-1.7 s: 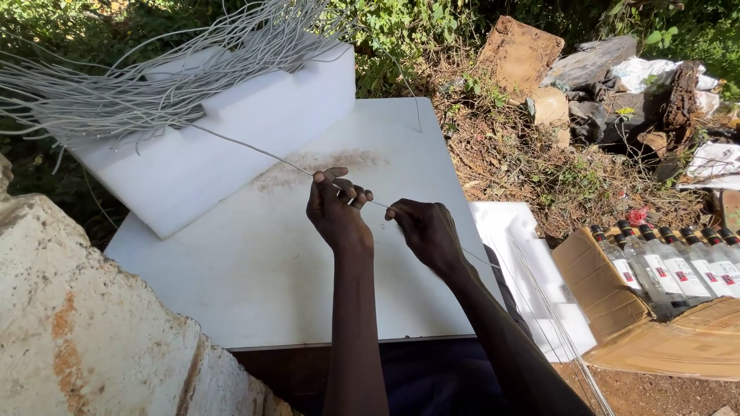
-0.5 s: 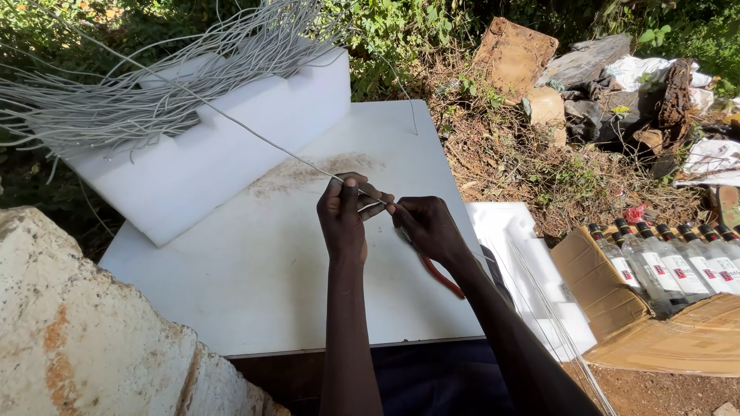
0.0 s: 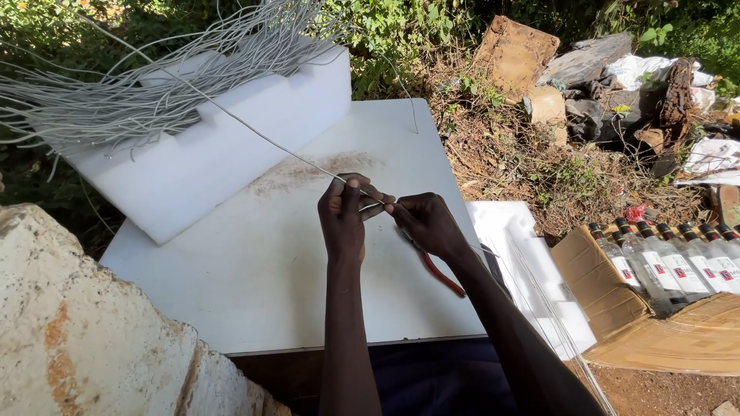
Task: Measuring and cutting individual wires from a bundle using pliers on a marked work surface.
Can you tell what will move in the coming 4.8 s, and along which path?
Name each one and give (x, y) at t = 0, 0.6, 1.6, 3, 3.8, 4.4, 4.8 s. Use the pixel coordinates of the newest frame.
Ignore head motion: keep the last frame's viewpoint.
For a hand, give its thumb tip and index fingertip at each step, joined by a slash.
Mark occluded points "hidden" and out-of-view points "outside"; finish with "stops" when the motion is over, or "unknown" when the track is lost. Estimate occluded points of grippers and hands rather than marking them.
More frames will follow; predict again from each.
long gray wire: (306, 162) (259, 192) (303, 244) (296, 245) stops
red-handled pliers: (427, 257) (427, 257) (427, 257) (467, 210) (473, 208) (472, 217) (463, 237)
left hand: (354, 177)/(368, 183) (311, 189)/(321, 188) (363, 228)/(365, 226) (348, 234)/(350, 236) stops
right hand: (389, 208)/(404, 232) (421, 209)/(417, 212) (435, 219)/(430, 202) (470, 215)/(464, 201) (477, 217)/(476, 195) (477, 223)/(469, 200) (458, 257)/(464, 227)

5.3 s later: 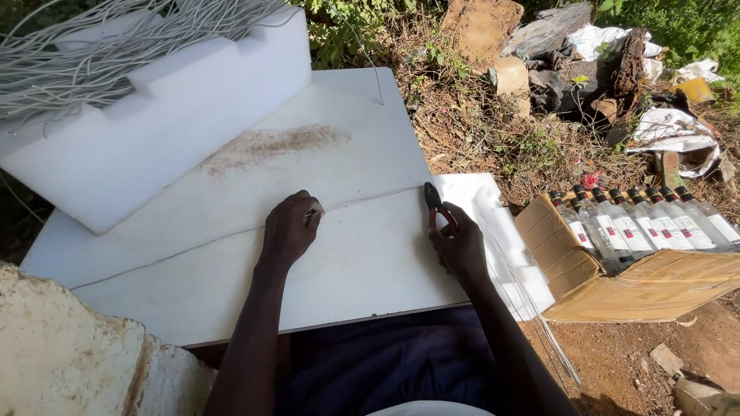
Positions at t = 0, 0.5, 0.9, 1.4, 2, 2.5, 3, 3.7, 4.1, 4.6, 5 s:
long gray wire: (259, 228) (259, 228) (258, 226) (272, 220) (275, 227) (274, 221) (274, 226) (272, 219) (275, 222) (284, 245) (274, 235)
red-handled pliers: (438, 211) (436, 197) (426, 214) (422, 217) (418, 218) (411, 198) (411, 210) (405, 217) (402, 223) (416, 221) (432, 197)
left hand: (318, 214)/(320, 217) (318, 213)/(319, 218) (319, 214)/(319, 217) (355, 208)/(356, 210) stops
right hand: (427, 233)/(439, 208) (439, 220)/(434, 190) (426, 242)/(432, 206) (419, 241)/(427, 211) (420, 243)/(421, 215) (418, 230)/(413, 198) (418, 235)/(415, 202) (410, 245)/(410, 216) (407, 249)/(408, 222) (418, 247)/(423, 220) (434, 225)/(437, 195)

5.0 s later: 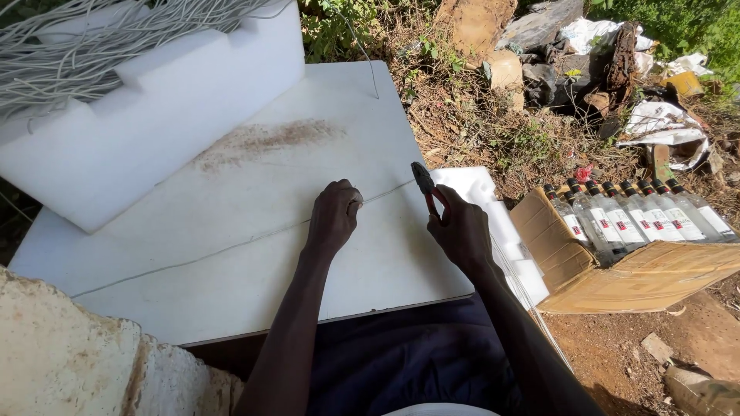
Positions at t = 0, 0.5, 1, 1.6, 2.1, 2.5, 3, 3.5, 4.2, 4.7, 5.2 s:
red-handled pliers: (431, 192) (418, 182) (452, 186) (430, 190) (417, 187) (409, 184) (407, 212) (437, 205) (421, 210) (429, 203) (430, 194)
right hand: (434, 220)/(437, 190) (429, 215)/(422, 184) (450, 209)/(454, 182) (439, 211)/(433, 181) (424, 216)/(422, 185) (420, 219)/(414, 187) (416, 237)/(413, 208) (444, 228)/(441, 198) (424, 235)/(426, 208) (431, 233)/(435, 207) (433, 225)/(435, 195)

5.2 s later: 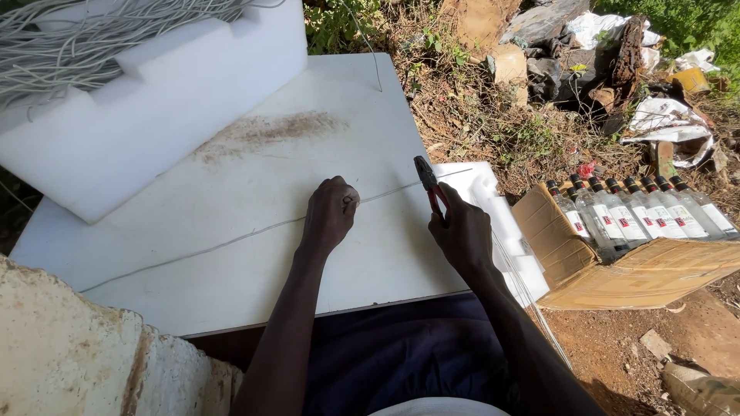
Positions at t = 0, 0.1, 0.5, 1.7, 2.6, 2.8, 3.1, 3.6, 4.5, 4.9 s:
long gray wire: (277, 225) (278, 226) (277, 223) (288, 221) (286, 223) (287, 221) (311, 213) (319, 210) (324, 205) (328, 205)
red-handled pliers: (434, 188) (432, 183) (426, 197) (425, 201) (432, 210) (430, 209) (432, 209) (461, 193) (464, 179) (461, 188)
left hand: (353, 205)/(356, 205) (352, 205)/(356, 205) (355, 202)/(359, 202) (369, 191)/(369, 198) (361, 202)/(358, 195) (344, 206)/(346, 203) (367, 198)/(371, 199) (378, 194)/(379, 196) (386, 189)/(386, 192) (391, 191)/(392, 188)
right hand: (437, 220)/(438, 190) (436, 219)/(435, 187) (433, 224)/(433, 195) (424, 227)/(431, 199) (430, 237)/(437, 208) (428, 240)/(434, 210) (430, 238)/(437, 208) (460, 216)/(468, 195) (466, 208)/(467, 179) (459, 211)/(464, 187)

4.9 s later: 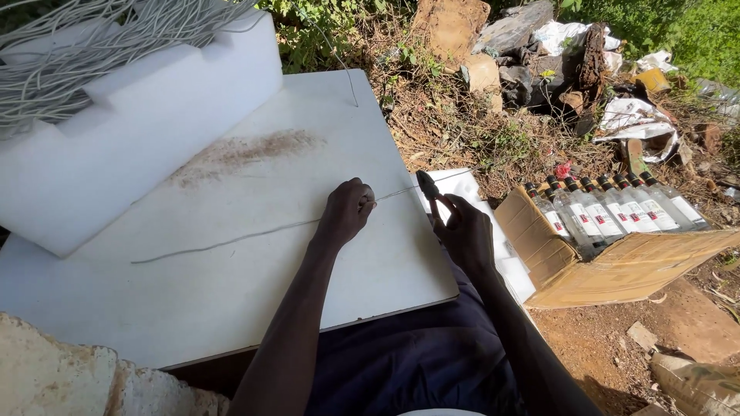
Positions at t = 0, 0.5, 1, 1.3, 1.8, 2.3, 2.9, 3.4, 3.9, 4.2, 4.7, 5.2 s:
long gray wire: (308, 223) (304, 220) (301, 219) (301, 224) (297, 222) (288, 233) (299, 223) (304, 220) (313, 224) (308, 227) (298, 229) (300, 227)
red-handled pliers: (436, 199) (411, 193) (412, 200) (414, 208) (421, 214) (413, 201) (402, 213) (404, 214) (442, 202) (444, 196) (426, 193) (436, 203)
left hand: (370, 205)/(370, 202) (350, 209)/(352, 210) (350, 210)/(351, 210) (350, 210)/(351, 210) (346, 206)/(347, 207) (347, 207)/(346, 212) (349, 211)/(348, 212) (299, 226)/(301, 223) (326, 222)/(328, 223) stops
right hand: (435, 221)/(439, 198) (421, 223)/(419, 194) (417, 226)/(419, 199) (420, 234)/(423, 207) (421, 237)/(428, 214) (419, 231)/(422, 206) (408, 240)/(407, 213) (410, 240)/(408, 214) (440, 223)/(445, 201) (450, 221)/(447, 194) (438, 219)/(429, 193) (439, 225)/(436, 200)

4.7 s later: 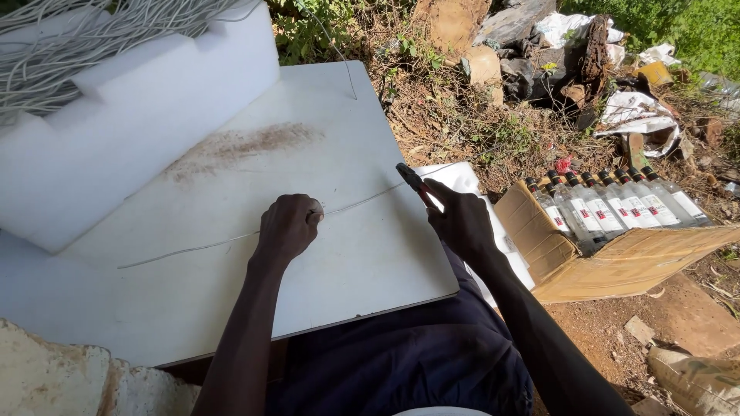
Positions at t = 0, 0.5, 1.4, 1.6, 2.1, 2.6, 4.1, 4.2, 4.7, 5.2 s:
long gray wire: (291, 224) (293, 223) (319, 221) (315, 222) (318, 221) (314, 225) (292, 225) (291, 226) (283, 217) (265, 223)
red-handled pliers: (422, 188) (431, 198) (413, 196) (409, 208) (399, 197) (385, 222) (423, 195) (423, 186) (397, 230) (396, 230)
left hand: (313, 218)/(316, 215) (317, 218)/(320, 214) (340, 207)/(336, 222) (339, 209)/(334, 222) (337, 209)/(333, 221) (341, 207)/(336, 218) (315, 213)/(306, 226) (316, 213)/(306, 225) (275, 217)/(274, 226) (234, 235)/(235, 233)
right hand: (433, 215)/(425, 189) (434, 221)/(431, 195) (423, 225)/(423, 195) (419, 233)/(413, 204) (408, 229)/(404, 198) (394, 244)/(394, 212) (427, 216)/(423, 193) (428, 211)/(428, 186) (402, 253)/(398, 226) (399, 253)/(396, 226)

